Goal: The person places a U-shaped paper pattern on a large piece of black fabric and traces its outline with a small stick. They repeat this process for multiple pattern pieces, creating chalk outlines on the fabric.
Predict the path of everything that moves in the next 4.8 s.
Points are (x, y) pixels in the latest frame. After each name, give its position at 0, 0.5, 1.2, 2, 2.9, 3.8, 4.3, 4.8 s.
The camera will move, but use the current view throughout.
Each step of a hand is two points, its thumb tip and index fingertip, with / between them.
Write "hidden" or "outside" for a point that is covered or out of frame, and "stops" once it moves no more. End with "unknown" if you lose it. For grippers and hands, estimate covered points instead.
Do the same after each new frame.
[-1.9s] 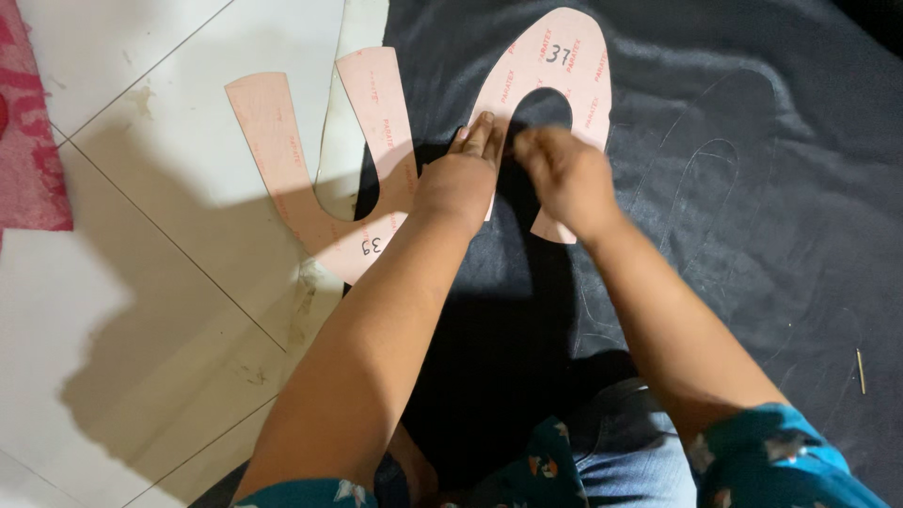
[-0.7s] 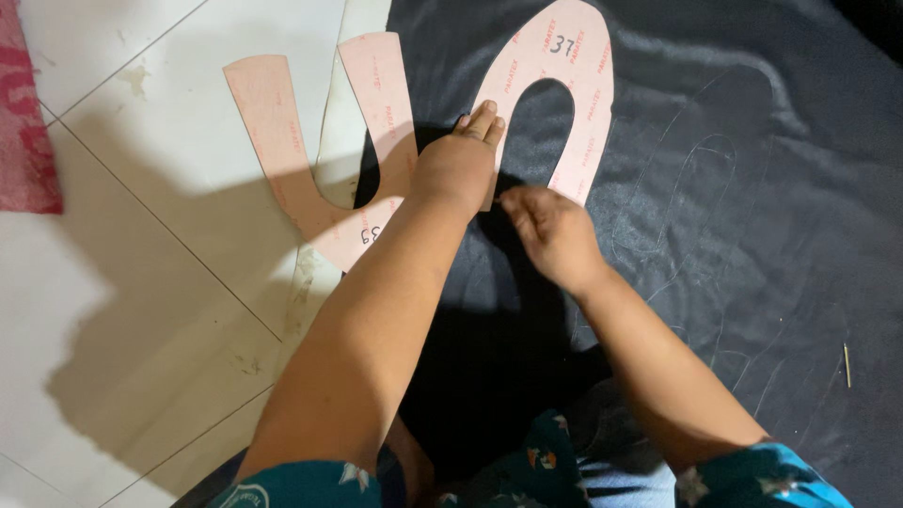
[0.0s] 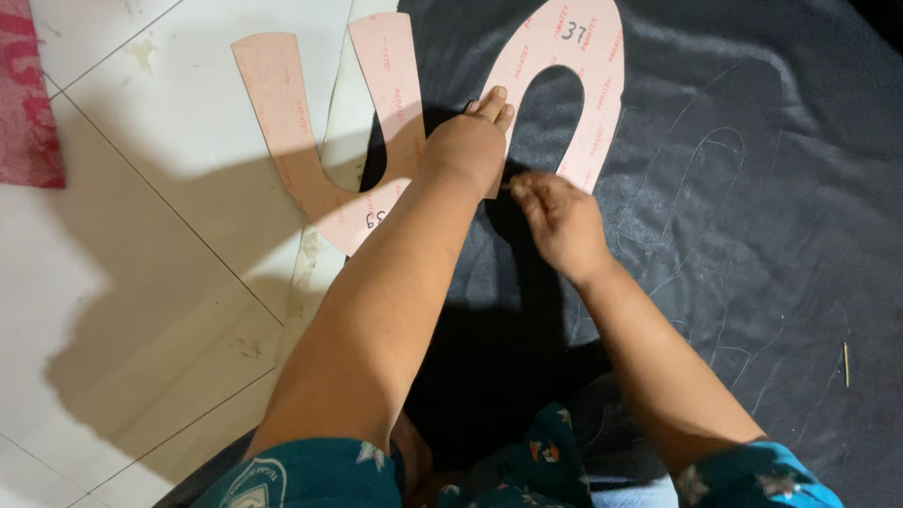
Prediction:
thin yellowish marking stick: (511, 185) (523, 207) (497, 206) (493, 208) (509, 209) (513, 181) (490, 131) (473, 175)
left hand: (473, 143)/(510, 103) (463, 170)/(507, 107) (467, 176)/(502, 107) (456, 147)/(506, 99) (463, 168)/(509, 103) (462, 170)/(508, 109) (516, 203)/(518, 164) (514, 210)/(518, 168)
right hand: (519, 189)/(520, 182) (519, 211)/(519, 204) (498, 216)/(494, 205) (480, 213)/(478, 201) (505, 216)/(506, 209) (521, 179)/(522, 172) (488, 133)/(486, 124) (458, 194)/(459, 180)

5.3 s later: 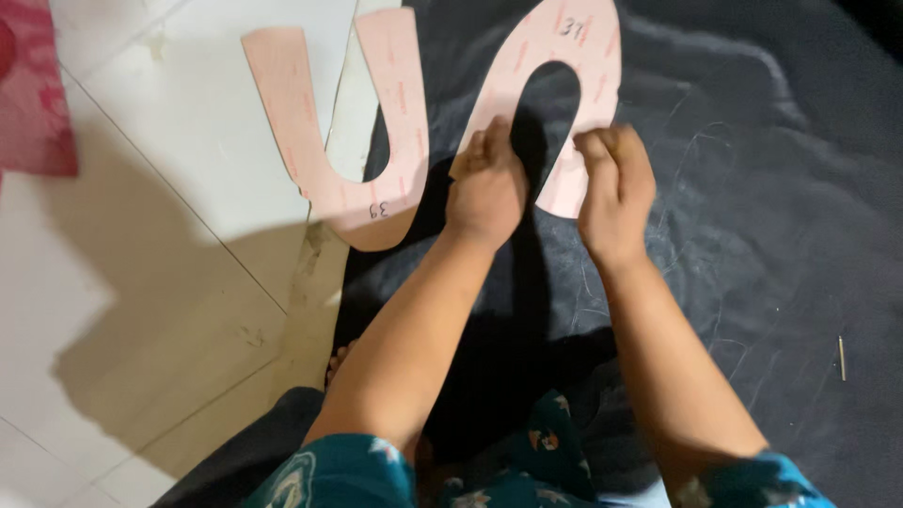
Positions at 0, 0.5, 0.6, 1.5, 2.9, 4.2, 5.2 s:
pink U-shaped paper pattern marked 37: (566, 45) (584, 50) (602, 47) (597, 228) (465, 232) (476, 224) (478, 222)
pink U-shaped paper pattern marked 39: (370, 200) (370, 200) (370, 200) (367, 205) (288, 187) stops
thin yellowish marking stick: (553, 183) (626, 203) (633, 201) (708, 197) (597, 202) (568, 199) (575, 196)
left hand: (518, 155)/(498, 114) (504, 160)/(480, 129) (491, 161)/(493, 148) (437, 208)/(422, 165) (427, 211)/(418, 181) (432, 204)/(426, 178) (438, 203)/(420, 175)
right hand: (596, 148)/(583, 150) (607, 197)/(604, 182) (618, 193)/(604, 186) (685, 198)/(676, 195) (586, 205)/(581, 192) (561, 229)/(565, 177) (564, 220)/(566, 175)

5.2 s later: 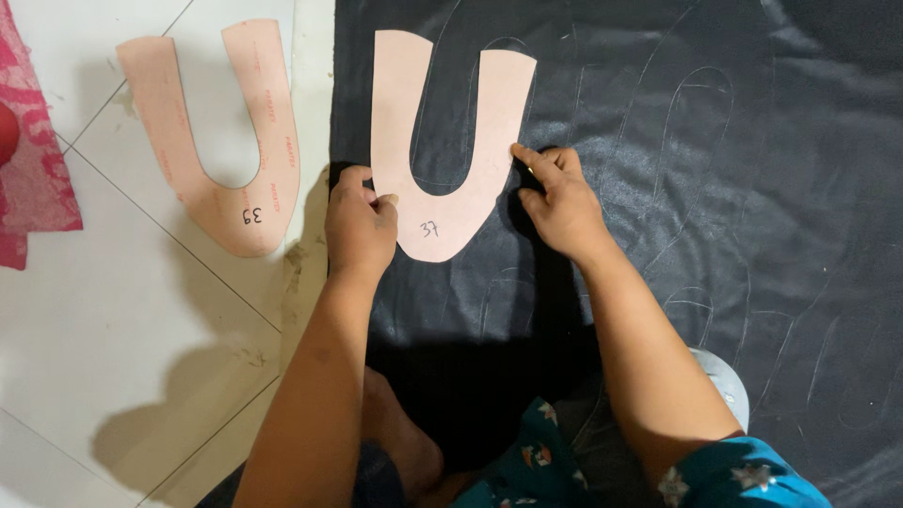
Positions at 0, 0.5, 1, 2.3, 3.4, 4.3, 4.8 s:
left hand: (389, 200)/(367, 174) (391, 202)/(371, 175) (390, 205)/(371, 178) (381, 223)/(367, 167) (376, 217)/(370, 166) (391, 218)/(373, 163) (392, 217)/(376, 160)
right hand: (525, 198)/(517, 148) (516, 196)/(518, 151) (514, 194)/(516, 155) (522, 195)/(515, 160) (507, 204)/(513, 161) (507, 180)/(519, 138) (504, 181)/(517, 133)

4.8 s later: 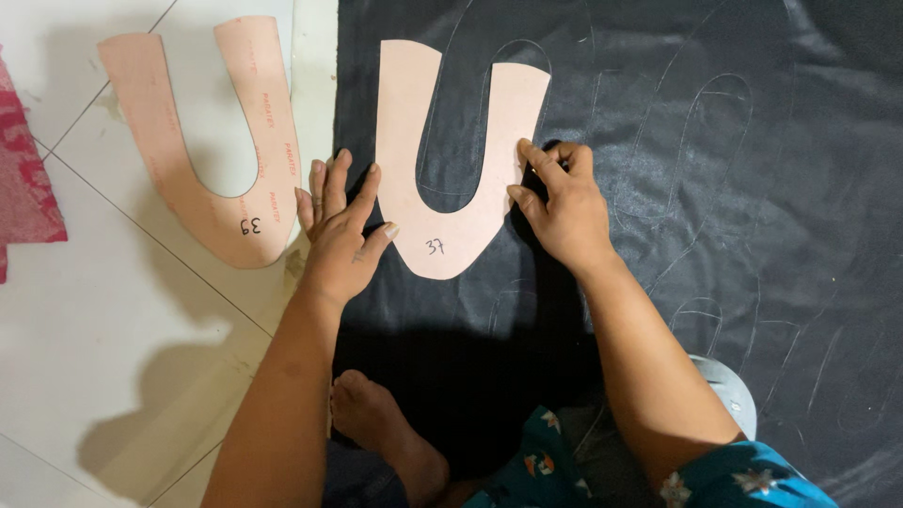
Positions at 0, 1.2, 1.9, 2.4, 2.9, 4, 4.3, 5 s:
left hand: (394, 230)/(377, 170) (394, 229)/(374, 169) (393, 232)/(373, 170) (406, 248)/(383, 201) (425, 275)/(386, 202) (424, 272)/(393, 208) (420, 271)/(385, 205) (420, 270)/(387, 203)
right hand: (511, 193)/(525, 144) (515, 191)/(531, 144) (535, 187)/(532, 145) (509, 204)/(535, 147) (509, 206)/(533, 148) (513, 199)/(534, 146) (537, 190)/(534, 150) (529, 187)/(534, 146)

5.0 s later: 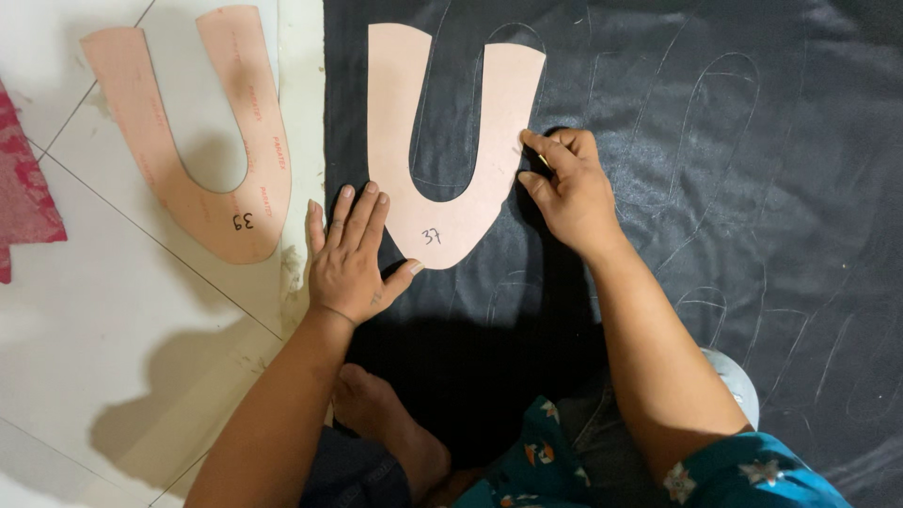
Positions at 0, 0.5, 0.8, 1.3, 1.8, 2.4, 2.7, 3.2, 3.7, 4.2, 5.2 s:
thin yellowish marking stick: (543, 159) (543, 158) hidden hidden hidden hidden hidden hidden outside outside outside
left hand: (416, 264)/(381, 198) (415, 262)/(382, 198) (409, 266)/(376, 200) (411, 267)/(375, 198) (411, 265)/(369, 198) (405, 240)/(368, 179) (403, 239)/(371, 179) (385, 195)/(389, 79) (378, 137)/(391, 67) (366, 190)/(399, 61) (373, 127)/(401, 55)
right hand: (524, 180)/(528, 137) (520, 181)/(528, 140) (527, 99)/(543, 51) (525, 94)/(541, 49) (521, 111)/(538, 58) (520, 111)/(537, 57) (518, 111)/(538, 56) (516, 108)/(535, 52) outside outside (368, 1)/outside

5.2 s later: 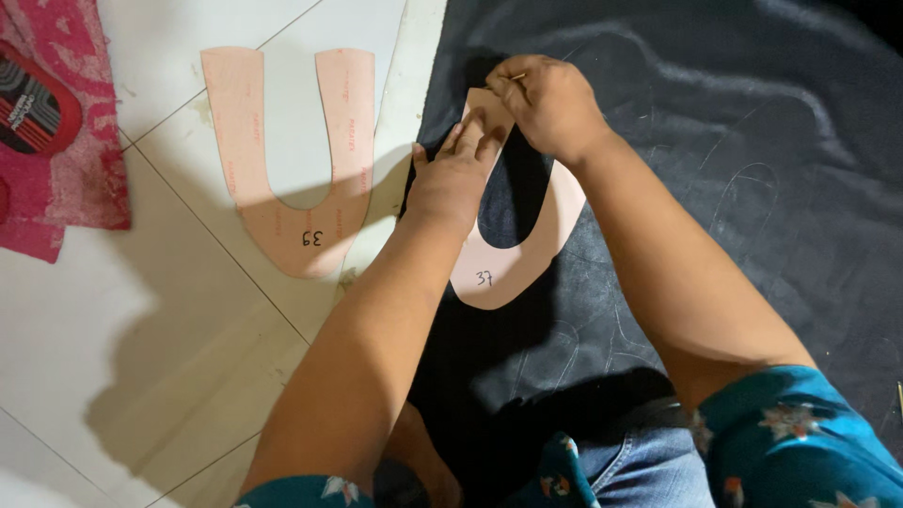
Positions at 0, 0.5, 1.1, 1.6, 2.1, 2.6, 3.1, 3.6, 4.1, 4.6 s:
thin yellowish marking stick: (508, 79) (521, 91) (527, 91) (532, 100) (514, 138) hidden hidden hidden hidden (494, 251)
left hand: (463, 180)/(501, 125) (458, 179)/(501, 125) (456, 184)/(499, 126) (453, 186)/(499, 126) (444, 202)/(498, 126) (466, 173)/(501, 121) (457, 210)/(501, 125) (451, 225)/(497, 133) (465, 192)/(502, 122) (447, 235)/(499, 130)
right hand: (496, 82)/(498, 76) (507, 92)/(507, 84) (516, 93)/(520, 86) (527, 99)/(529, 93) (510, 140)/(515, 135) (496, 182)/(498, 171) (494, 209)/(492, 196) (494, 239)/(487, 226) (500, 181)/(502, 170) (502, 258)/(493, 244)

